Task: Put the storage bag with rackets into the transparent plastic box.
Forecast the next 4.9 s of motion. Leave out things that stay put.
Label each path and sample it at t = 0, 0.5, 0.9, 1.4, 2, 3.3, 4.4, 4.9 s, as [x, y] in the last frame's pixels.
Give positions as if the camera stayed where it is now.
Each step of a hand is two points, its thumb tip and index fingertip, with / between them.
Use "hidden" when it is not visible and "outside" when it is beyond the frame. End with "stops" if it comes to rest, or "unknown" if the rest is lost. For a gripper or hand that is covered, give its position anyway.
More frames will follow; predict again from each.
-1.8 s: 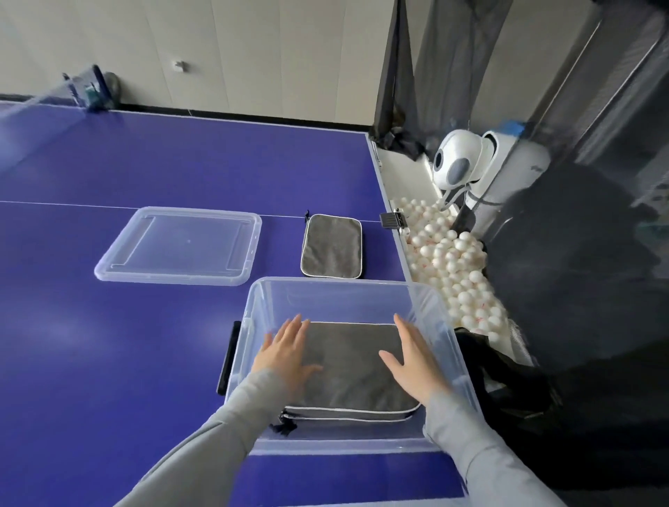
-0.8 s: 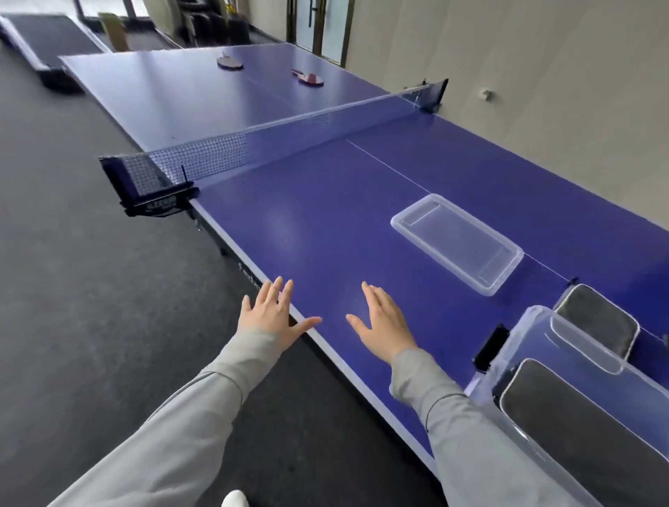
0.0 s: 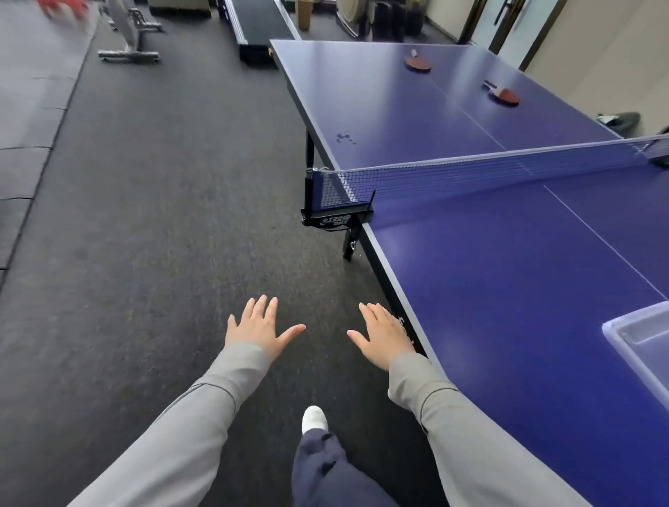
left hand: [302, 323]/[271, 294] [273, 235]/[247, 219] [212, 179]/[193, 168] [214, 140]/[204, 136] [240, 94]/[232, 92] [244, 29]/[240, 30] [269, 13]/[271, 16] [304, 12]/[308, 16]
right hand: [350, 327]/[363, 300] [296, 232]/[301, 216] [238, 185]/[247, 174] [243, 149]/[255, 146] [264, 104]/[273, 106] [260, 33]/[266, 36] [281, 21]/[288, 26] [311, 18]/[317, 25]

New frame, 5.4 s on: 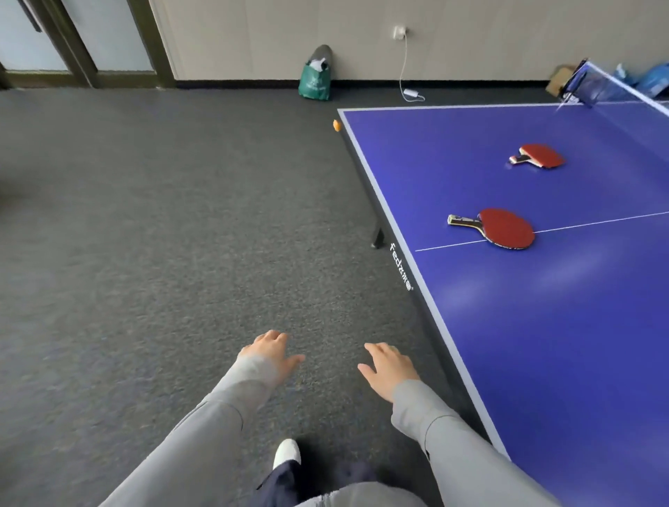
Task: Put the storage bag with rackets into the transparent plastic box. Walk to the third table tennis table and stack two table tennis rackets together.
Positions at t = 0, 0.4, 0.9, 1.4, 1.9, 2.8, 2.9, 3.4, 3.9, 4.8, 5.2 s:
red racket with black and grey handle: [500, 228] [500, 228] [500, 228] [500, 228] [500, 228] [505, 226] [515, 222] [546, 210] [544, 215] [489, 197] [472, 185]
red racket with red and black handle: [538, 157] [538, 157] [538, 157] [538, 157] [538, 157] [538, 157] [538, 157] [538, 157] [537, 151] [452, 174] [447, 176]
left hand: [304, 353]/[286, 332] [304, 292]/[293, 278] [313, 214]/[305, 207] [359, 164]/[361, 159] [402, 158]/[407, 155] [461, 161]/[463, 160] [475, 158]/[476, 157] [521, 161]/[510, 154] [519, 160]/[516, 159] [425, 186]/[428, 181] [415, 190]/[422, 187]
right hand: [361, 362]/[367, 344] [346, 305]/[355, 295] [350, 230]/[360, 228] [387, 199]/[400, 204] [441, 200]/[453, 216] [465, 216]/[472, 221] [474, 211]/[481, 217] [502, 202]/[514, 205] [498, 206]/[511, 209] [448, 193]/[458, 196] [435, 185]/[444, 182]

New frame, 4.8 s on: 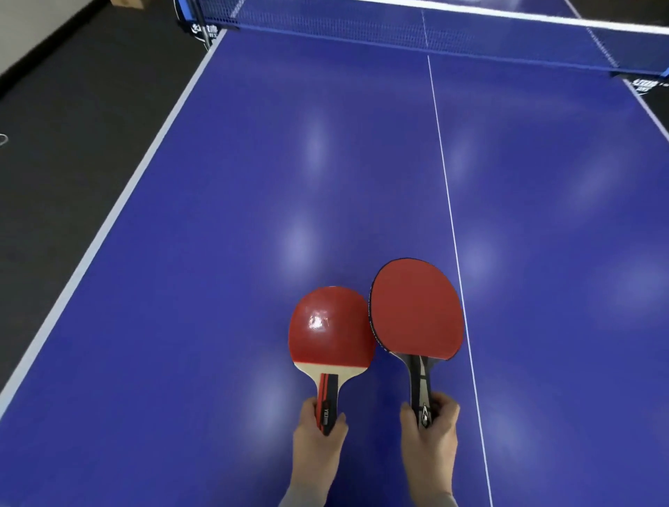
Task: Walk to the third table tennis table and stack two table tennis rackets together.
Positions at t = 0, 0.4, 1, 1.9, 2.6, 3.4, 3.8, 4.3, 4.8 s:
red racket with black and grey handle: [417, 323] [394, 344] [340, 346] [343, 347] [344, 350] [343, 341] [366, 353] [504, 433] outside
red racket with red and black handle: [331, 342] [337, 358] [335, 366] [340, 367] [344, 366] [338, 354] [360, 369] [499, 453] outside
left hand: [341, 416]/[332, 406] [359, 465]/[344, 429] [334, 490]/[341, 427] [335, 486]/[343, 429] [349, 465]/[345, 428] [324, 433]/[323, 419] [332, 445]/[333, 435] outside outside
right hand: [401, 406]/[422, 397] [382, 431]/[398, 425] [332, 424]/[348, 416] [330, 420]/[347, 430] [345, 420]/[361, 418] [407, 464]/[422, 424] outside/[463, 471] outside outside

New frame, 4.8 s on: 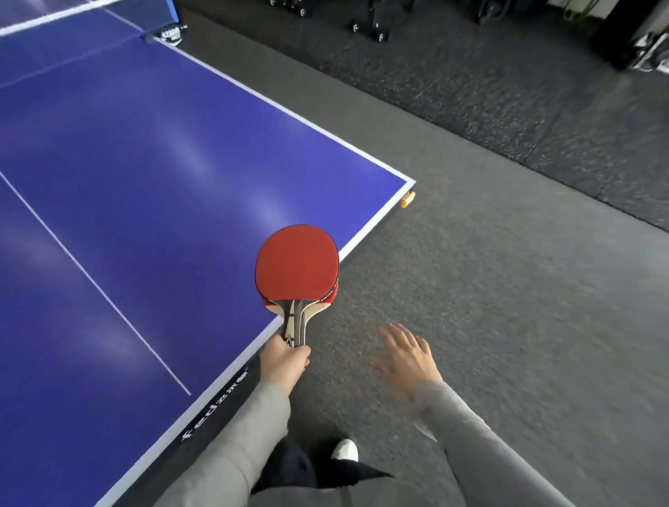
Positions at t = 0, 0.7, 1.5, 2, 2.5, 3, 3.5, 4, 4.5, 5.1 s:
red racket with black and grey handle: [297, 274] [396, 166] [411, 117] [391, 100] [352, 83] [321, 51] [275, 31] [235, 8] outside outside
red racket with red and black handle: [299, 286] [396, 177] [414, 124] [394, 106] [355, 87] [326, 54] [278, 34] [239, 11] outside outside
left hand: [303, 352]/[302, 343] [395, 225]/[394, 219] [434, 157]/[430, 155] [415, 130]/[411, 131] [381, 103]/[375, 107] [351, 67]/[348, 68] [300, 47]/[298, 46] [258, 22]/[255, 23] outside outside
right hand: [373, 355]/[379, 322] [457, 240]/[462, 222] [486, 174]/[480, 177] [463, 138]/[461, 143] [409, 92]/[405, 98] [380, 62]/[380, 70] [329, 44]/[330, 51] [283, 21]/[284, 27] [251, 2]/[251, 9] outside

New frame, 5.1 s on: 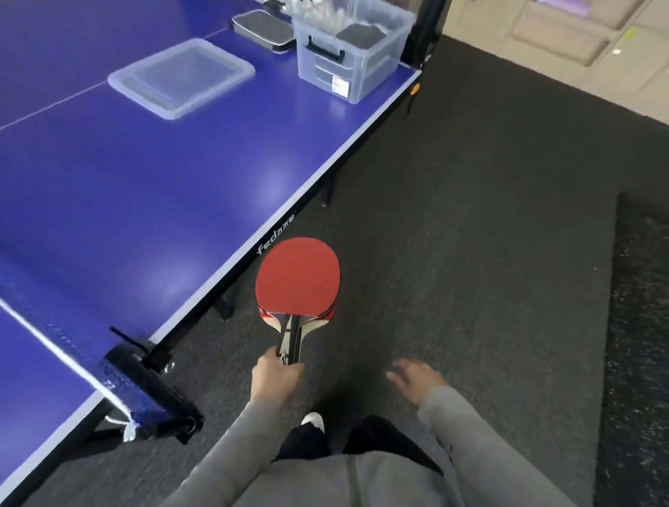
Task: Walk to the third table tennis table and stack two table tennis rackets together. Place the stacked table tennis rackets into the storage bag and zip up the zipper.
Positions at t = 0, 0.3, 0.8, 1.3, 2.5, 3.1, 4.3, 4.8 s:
red racket with black and grey handle: [297, 287] [242, 260] [130, 253] [78, 261] [92, 273] [88, 260] [88, 260] hidden
red racket with red and black handle: [296, 299] [245, 271] [140, 263] [90, 271] [102, 282] [101, 275] [101, 275] hidden
left hand: [294, 368]/[291, 364] [266, 319]/[264, 317] [195, 282]/[191, 285] [133, 285]/[130, 285] [142, 291]/[121, 304] [136, 271]/[85, 287] [328, 113]/[303, 100] [361, 62]/[341, 50]
right hand: [388, 371]/[395, 362] [342, 290]/[344, 283] [261, 212]/[256, 204] [198, 212]/[193, 199] [195, 224]/[188, 212] [197, 222]/[189, 209] [360, 118]/[357, 105] [396, 71]/[395, 58]

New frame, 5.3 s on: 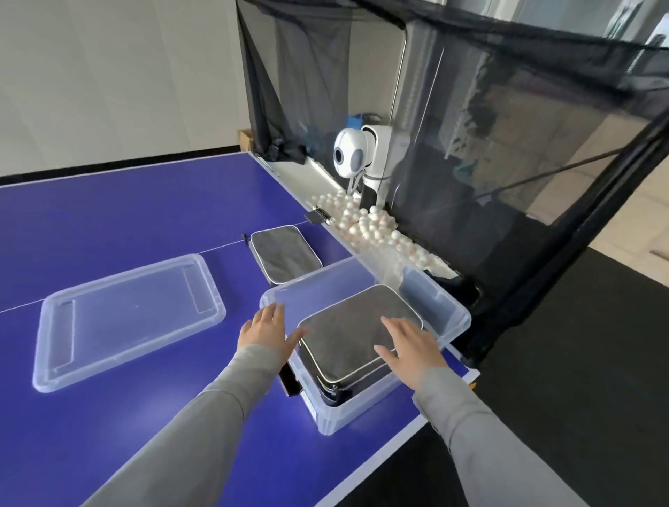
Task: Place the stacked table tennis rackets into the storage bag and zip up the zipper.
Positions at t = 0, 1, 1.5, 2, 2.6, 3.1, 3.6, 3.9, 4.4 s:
grey zippered racket bag with white piping: [284, 254] [284, 254] [284, 254] [285, 255] [282, 217] [298, 270] [230, 375] outside outside
left hand: [304, 325]/[280, 300] [288, 293]/[259, 289] [294, 278]/[265, 296] [295, 280]/[265, 297] [289, 281]/[262, 290] [242, 273]/[245, 276] [186, 366]/[168, 373] outside outside
right hand: [376, 341]/[383, 312] [329, 245]/[332, 237] [304, 258]/[319, 255] [303, 259]/[316, 247] [306, 219]/[315, 203] [345, 265]/[342, 243] [303, 343]/[294, 311] [147, 425]/[120, 413] outside

